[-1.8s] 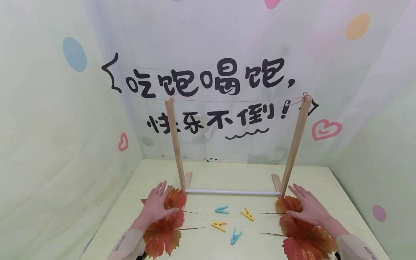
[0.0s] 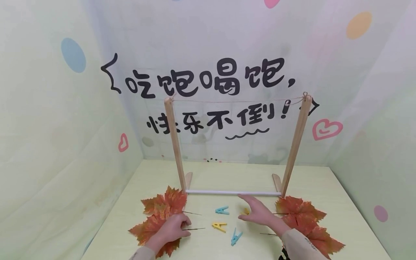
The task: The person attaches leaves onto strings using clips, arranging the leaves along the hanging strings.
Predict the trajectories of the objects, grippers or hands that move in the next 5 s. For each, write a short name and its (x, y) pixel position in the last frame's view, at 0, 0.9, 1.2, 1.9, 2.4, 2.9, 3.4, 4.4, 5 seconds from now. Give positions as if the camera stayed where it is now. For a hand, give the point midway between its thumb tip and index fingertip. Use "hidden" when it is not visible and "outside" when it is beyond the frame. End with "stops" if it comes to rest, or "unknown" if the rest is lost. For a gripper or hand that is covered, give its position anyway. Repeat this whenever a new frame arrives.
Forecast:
red-orange maple leaf: (153, 233) (153, 230) (153, 230) (153, 233) (164, 234) (171, 229) (179, 211) (196, 175) (201, 154)
blue clothespin: (222, 210) (222, 210) (222, 211) (224, 214) (228, 208) (229, 197) (229, 186) (229, 151) (228, 136)
left hand: (185, 228) (185, 229) (186, 228) (186, 224) (185, 215) (188, 203) (189, 185) (196, 148) (195, 125)
right hand: (231, 204) (220, 208) (219, 210) (222, 213) (226, 206) (226, 197) (227, 185) (229, 150) (227, 135)

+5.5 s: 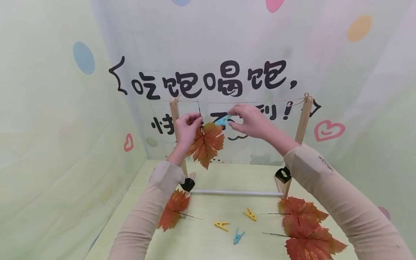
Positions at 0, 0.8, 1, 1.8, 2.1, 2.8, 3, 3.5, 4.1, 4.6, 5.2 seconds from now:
blue clothespin: (222, 121) (215, 103) (212, 100) (207, 98) (205, 100) stops
left hand: (195, 116) (194, 116) (194, 115) (194, 115) (194, 115) (193, 115) (193, 115) (193, 115) (191, 118) (192, 131) (188, 160)
right hand: (222, 120) (213, 103) (210, 99) (206, 96) (203, 97) (202, 97) (202, 96) (208, 101) (217, 117) (224, 139) (232, 167)

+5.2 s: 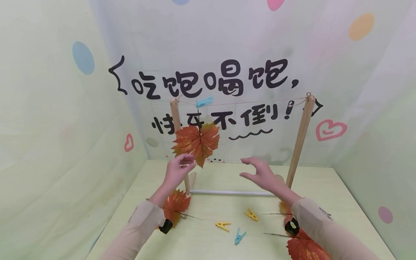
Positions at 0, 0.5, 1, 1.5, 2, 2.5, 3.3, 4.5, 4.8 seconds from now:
red-orange maple leaf: (176, 207) (176, 207) (176, 207) (176, 207) (167, 202) (166, 202) (165, 218) (200, 209) (205, 199)
yellow clothespin: (223, 225) (223, 225) (223, 225) (223, 225) (223, 225) (223, 225) (223, 225) (234, 197) (238, 188)
left hand: (189, 160) (187, 183) (187, 202) (185, 214) (186, 216) (183, 212) (181, 202) (198, 180) (202, 174)
right hand: (233, 167) (234, 184) (228, 203) (224, 215) (222, 221) (219, 224) (221, 225) (231, 196) (235, 187)

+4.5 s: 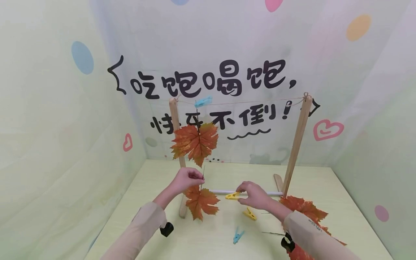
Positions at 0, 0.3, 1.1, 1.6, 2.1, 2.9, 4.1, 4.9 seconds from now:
red-orange maple leaf: (200, 201) (204, 193) (215, 174) (222, 163) (224, 155) (224, 146) (222, 143) (222, 142)
yellow clothespin: (233, 196) (236, 186) (242, 153) (243, 132) (243, 120) (238, 102) (232, 100) (229, 102)
left hand: (197, 179) (201, 173) (213, 157) (220, 145) (220, 134) (219, 120) stops
right hand: (230, 195) (234, 186) (241, 154) (242, 133) (243, 121) (237, 103) (231, 99) (227, 100)

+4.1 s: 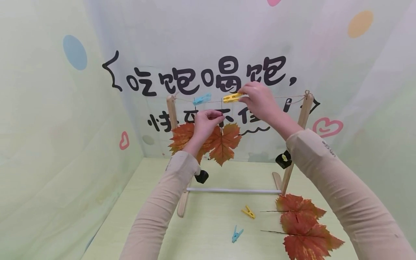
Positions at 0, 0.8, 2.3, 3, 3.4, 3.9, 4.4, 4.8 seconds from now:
left hand: (217, 116) (217, 115) (212, 116) (220, 129) (223, 143) (228, 160) (239, 175) (249, 182)
right hand: (231, 97) (226, 98) (239, 106) (254, 134) (264, 152) (275, 169) (278, 181) (280, 187)

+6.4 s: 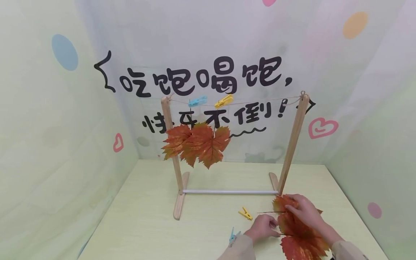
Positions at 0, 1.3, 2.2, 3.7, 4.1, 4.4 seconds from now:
red-orange maple leaf: (304, 242) (300, 238) (291, 226) (220, 192) (212, 190) (212, 194)
left hand: (271, 229) (269, 221) (270, 207) (213, 173) (203, 175) (202, 180)
right hand: (277, 200) (279, 196) (277, 180) (247, 194) (237, 204) (235, 210)

